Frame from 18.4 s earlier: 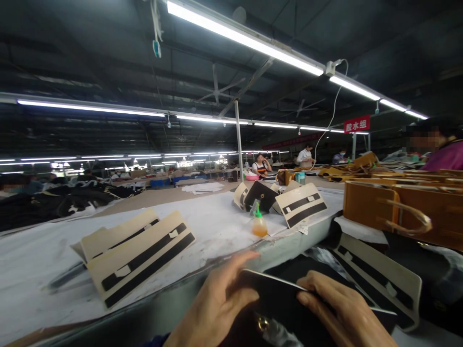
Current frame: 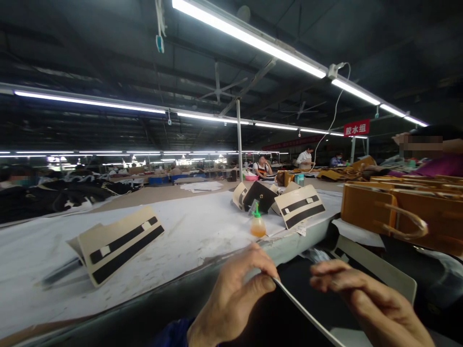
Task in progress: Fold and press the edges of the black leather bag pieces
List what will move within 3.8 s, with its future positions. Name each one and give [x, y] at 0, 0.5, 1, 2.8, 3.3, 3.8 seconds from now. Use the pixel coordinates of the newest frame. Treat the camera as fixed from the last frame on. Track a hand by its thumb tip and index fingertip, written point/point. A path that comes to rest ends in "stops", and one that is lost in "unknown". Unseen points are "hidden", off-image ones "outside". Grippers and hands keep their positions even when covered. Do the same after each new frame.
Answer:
black leather piece: [297, 323] [299, 333] [275, 322] hidden hidden hidden
black leather piece: [300, 275] [300, 275] [300, 275] [300, 275] [300, 275] [289, 274]
beige panel with black strips: [307, 314] [303, 329] [279, 287] hidden hidden hidden
left hand: [281, 279]/[285, 288] [301, 305]/[289, 322] [240, 279]/[284, 262] unknown

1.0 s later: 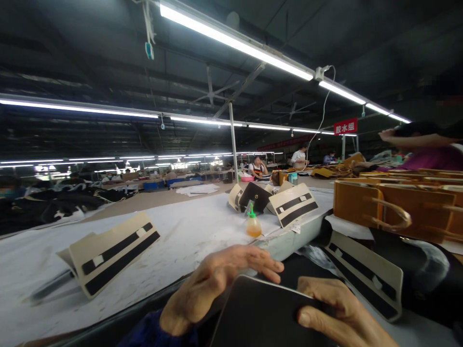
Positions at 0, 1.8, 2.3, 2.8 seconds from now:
black leather piece: [307, 270] [307, 270] [307, 270] [282, 272]

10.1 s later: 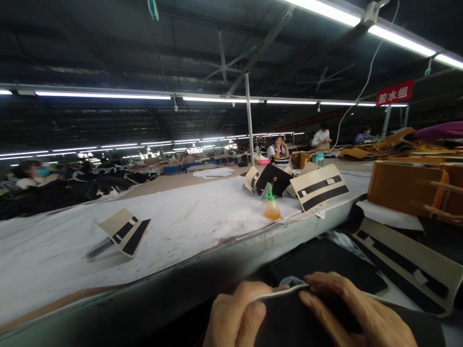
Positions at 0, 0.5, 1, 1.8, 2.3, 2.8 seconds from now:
black leather piece: hidden [282, 319] [276, 316] [291, 310] [273, 286] [294, 290]
beige panel with black strips: hidden [268, 283] [265, 276] [273, 254] [277, 242] [287, 248]

